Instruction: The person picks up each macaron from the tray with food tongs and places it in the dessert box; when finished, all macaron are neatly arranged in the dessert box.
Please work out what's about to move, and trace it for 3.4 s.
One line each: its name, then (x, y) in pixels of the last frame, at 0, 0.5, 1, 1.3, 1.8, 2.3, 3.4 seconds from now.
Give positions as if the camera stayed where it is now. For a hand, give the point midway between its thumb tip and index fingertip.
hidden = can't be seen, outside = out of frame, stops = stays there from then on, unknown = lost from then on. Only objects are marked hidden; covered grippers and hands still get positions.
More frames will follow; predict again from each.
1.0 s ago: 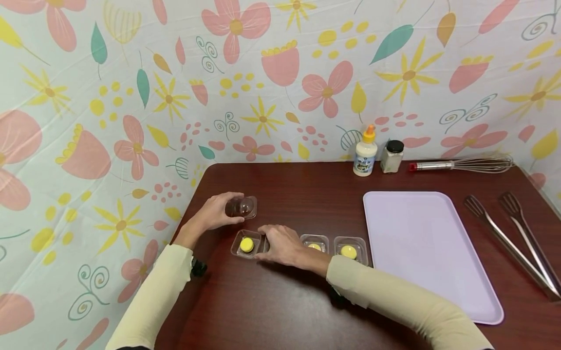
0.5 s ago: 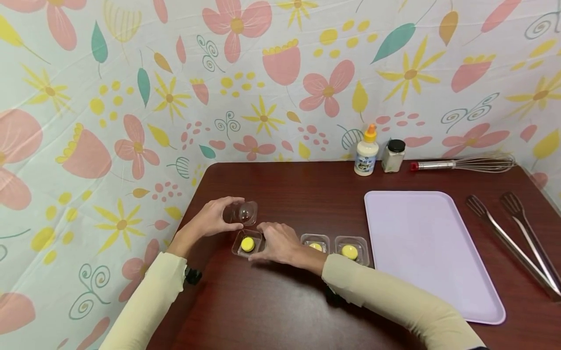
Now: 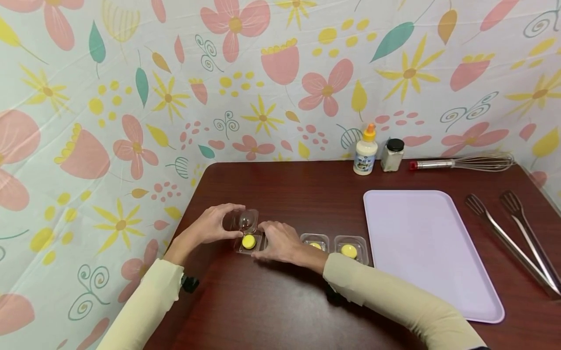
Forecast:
clear plastic dessert box lid: (242, 221) (246, 231) (248, 236) (248, 237) stops
left hand: (252, 221) (255, 232) (257, 237) (256, 239) (257, 242) stops

